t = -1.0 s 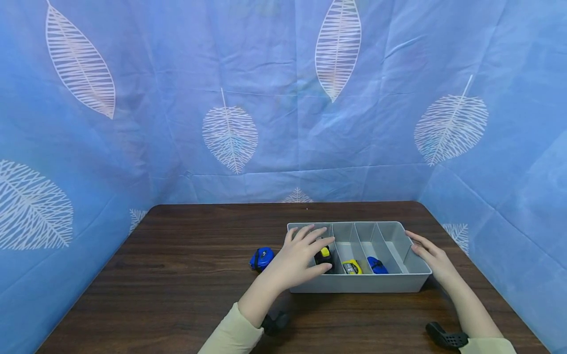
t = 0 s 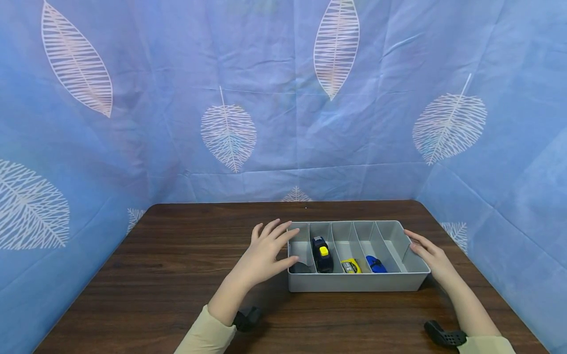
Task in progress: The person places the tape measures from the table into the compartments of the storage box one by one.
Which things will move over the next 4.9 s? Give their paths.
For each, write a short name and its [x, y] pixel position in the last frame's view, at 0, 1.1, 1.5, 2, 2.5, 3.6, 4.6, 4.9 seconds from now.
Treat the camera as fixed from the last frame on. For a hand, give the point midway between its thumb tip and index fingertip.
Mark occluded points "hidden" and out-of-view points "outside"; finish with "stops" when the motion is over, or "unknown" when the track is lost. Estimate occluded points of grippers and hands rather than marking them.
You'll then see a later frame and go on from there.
left hand: [305, 244] [281, 250] [278, 251] stops

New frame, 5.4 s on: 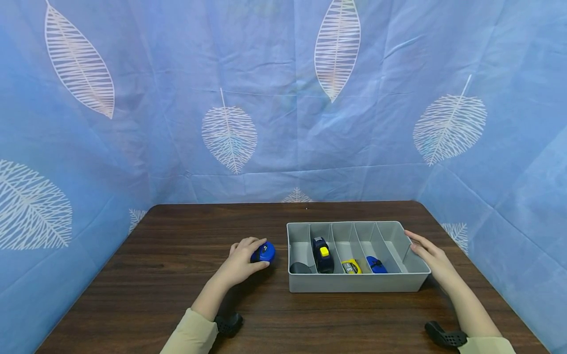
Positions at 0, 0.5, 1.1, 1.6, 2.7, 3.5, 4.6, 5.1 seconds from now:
blue tape measure with black strap: [264, 253] [263, 250] [262, 249] [264, 244] [278, 235] [299, 234] [331, 238] [342, 239]
left hand: [275, 251] [275, 249] [274, 247] [276, 243] [290, 234] [311, 233] [343, 237] [355, 238]

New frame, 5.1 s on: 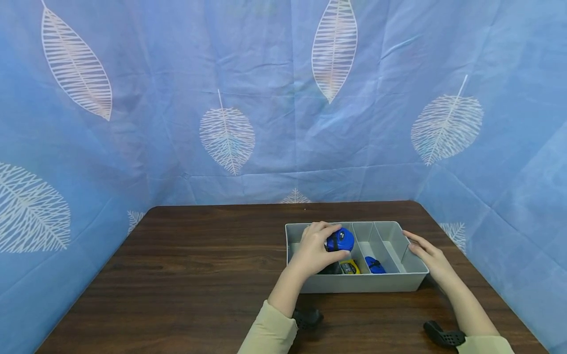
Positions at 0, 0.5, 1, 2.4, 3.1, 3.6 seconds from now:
blue tape measure with black strap: [340, 240] [356, 243] [367, 245] [393, 253] [401, 256] [404, 259]
left hand: [353, 238] [367, 241] [379, 243] [406, 252] [415, 255] [419, 258]

